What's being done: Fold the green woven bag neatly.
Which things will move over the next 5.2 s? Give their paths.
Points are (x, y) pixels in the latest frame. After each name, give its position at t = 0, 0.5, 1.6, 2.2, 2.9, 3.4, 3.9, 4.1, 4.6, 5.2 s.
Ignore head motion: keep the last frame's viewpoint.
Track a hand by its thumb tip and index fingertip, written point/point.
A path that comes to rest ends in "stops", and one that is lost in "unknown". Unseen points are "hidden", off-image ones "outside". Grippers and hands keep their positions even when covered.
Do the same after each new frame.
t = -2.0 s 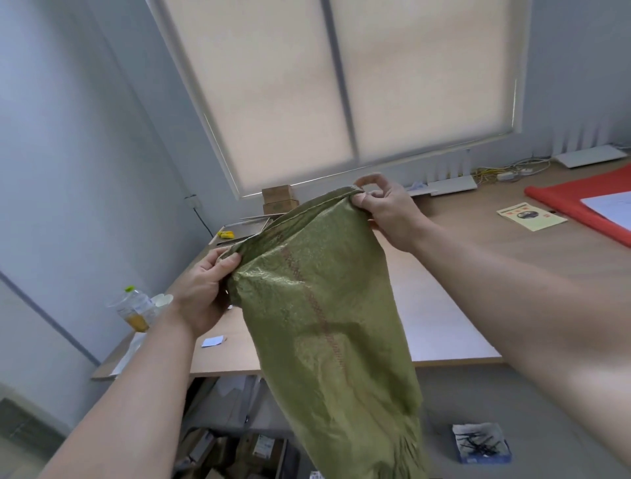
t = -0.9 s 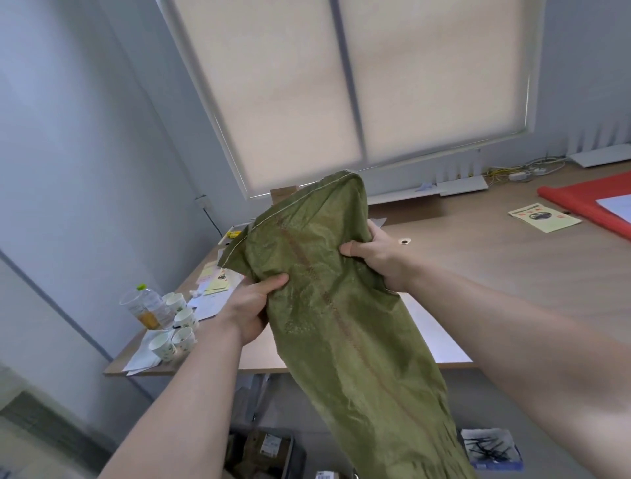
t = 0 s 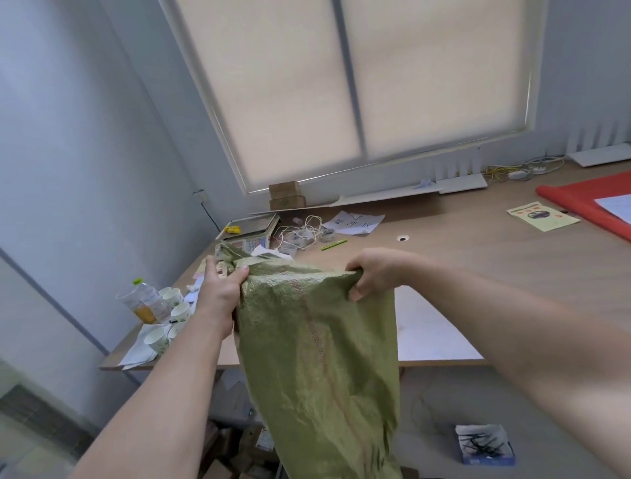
green woven bag: (317, 360) (341, 342) (324, 341) (327, 344) (316, 357) (335, 354) (316, 343) (309, 349) (330, 351) (330, 348)
left hand: (249, 268)/(216, 254) (268, 262)/(251, 238) (253, 273)/(269, 277) (249, 283)/(245, 266) (249, 290)/(231, 290) (276, 305)/(266, 277) (238, 276)/(231, 276) (234, 273)/(231, 274) (269, 298)/(231, 259) (258, 299)/(255, 290)
right hand: (349, 297)/(353, 286) (337, 256)/(340, 253) (351, 257)/(351, 252) (352, 246)/(379, 225) (346, 286)/(347, 273) (359, 264)/(359, 259) (351, 262)/(363, 220) (354, 287)/(348, 260) (362, 261)/(382, 241) (353, 272)/(357, 220)

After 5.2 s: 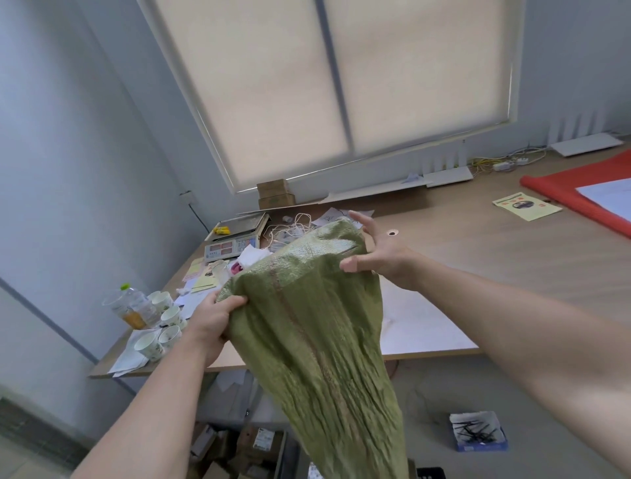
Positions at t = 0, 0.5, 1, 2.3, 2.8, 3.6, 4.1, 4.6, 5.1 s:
green woven bag: (320, 346) (319, 358) (316, 353) (320, 343) (303, 357) (320, 354) (309, 331) (292, 346) (304, 320)
left hand: (246, 299)/(243, 291) (256, 298)/(252, 301) (240, 299)/(245, 299) (239, 308)/(232, 295) (242, 314)/(219, 281) (227, 291)/(217, 288) (240, 307)/(230, 276) (228, 306)/(220, 291) (251, 310)/(241, 294)
right hand: (340, 268)/(343, 217) (350, 271)/(350, 267) (344, 261)/(349, 237) (340, 282)/(332, 224) (348, 280)/(343, 248) (335, 276)/(351, 225) (347, 259)/(342, 221) (343, 295)/(333, 250) (353, 269)/(352, 267)

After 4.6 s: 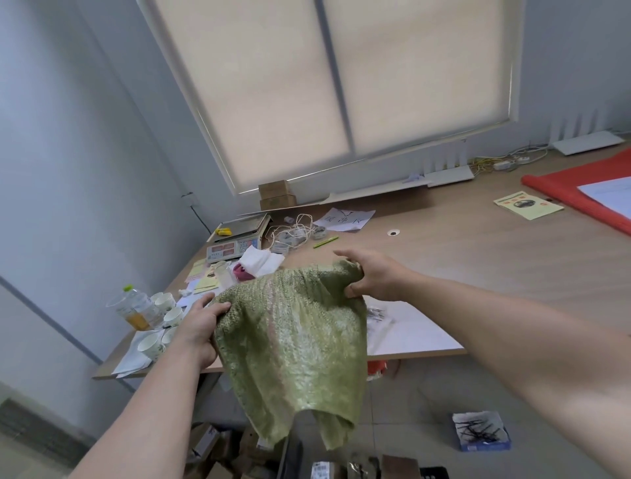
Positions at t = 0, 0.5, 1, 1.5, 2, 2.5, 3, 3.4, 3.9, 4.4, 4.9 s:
green woven bag: (294, 346) (305, 320) (294, 294) (303, 300) (292, 294) (298, 299) (291, 294) (303, 300) (315, 348) (351, 419) (440, 417)
left hand: (230, 306)/(222, 292) (253, 310)/(244, 294) (233, 293)/(235, 290) (260, 312)/(243, 305) (229, 307)/(223, 285) (240, 318)/(240, 304) (242, 302)/(230, 289) (256, 337)/(242, 295) (257, 387)/(254, 359) (277, 459)/(275, 428) (381, 419)/(361, 417)
right hand: (345, 294)/(334, 250) (354, 269)/(353, 267) (345, 238)/(354, 232) (349, 279)/(349, 226) (358, 267)/(344, 262) (345, 306)/(335, 268) (351, 281)/(345, 273) (362, 282)/(357, 265) (378, 321)/(371, 304) (444, 404)/(424, 389) (503, 402)/(514, 402)

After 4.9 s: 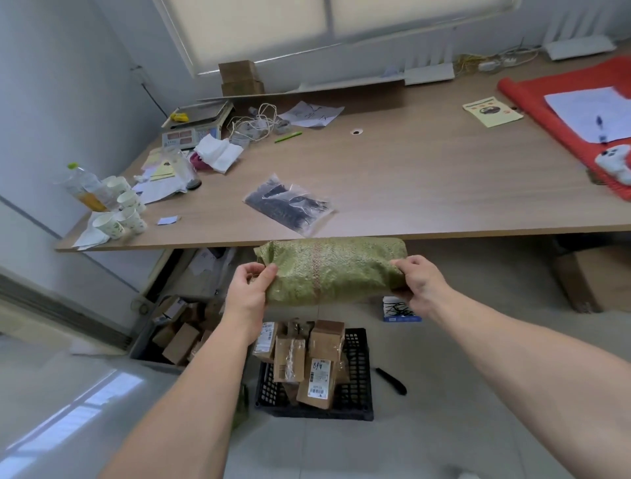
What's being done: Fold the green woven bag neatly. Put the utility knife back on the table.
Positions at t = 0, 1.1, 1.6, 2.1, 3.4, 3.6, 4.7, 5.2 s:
green woven bag: (333, 270) (422, 420) (410, 416) (413, 414) (411, 426) (412, 427) (410, 430) (409, 425)
left hand: (281, 265)/(269, 266) (386, 409)/(380, 405) (384, 415)/(372, 405) (396, 418)/(390, 392) (400, 408)/(392, 396) (396, 398)/(389, 388) (389, 391)/(384, 381) (389, 381)/(387, 380)
right hand: (389, 263)/(397, 263) (455, 430)/(455, 425) (442, 420)/(448, 414) (442, 417)/(435, 396) (418, 403)/(420, 399) (413, 395)/(414, 390) (402, 387)/(406, 385) (402, 379)/(399, 378)

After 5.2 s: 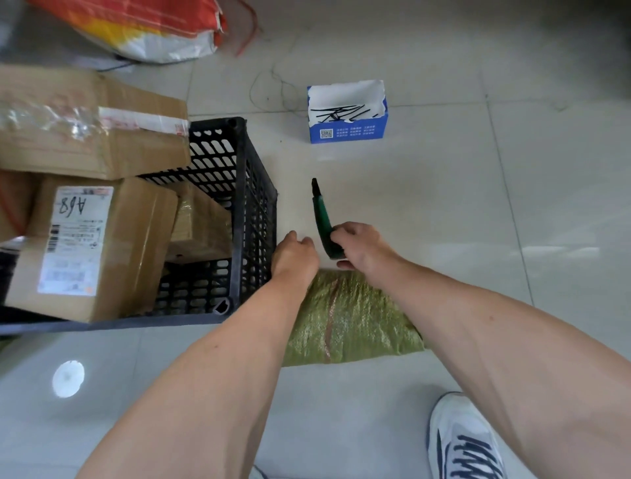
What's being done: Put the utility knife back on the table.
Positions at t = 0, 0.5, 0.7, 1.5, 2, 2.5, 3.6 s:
left hand: (304, 241)/(302, 240) (326, 220)/(330, 222) (338, 225)/(334, 219) unknown
right hand: (333, 233)/(327, 234) (339, 240)/(336, 234) (344, 238)/(343, 232) unknown

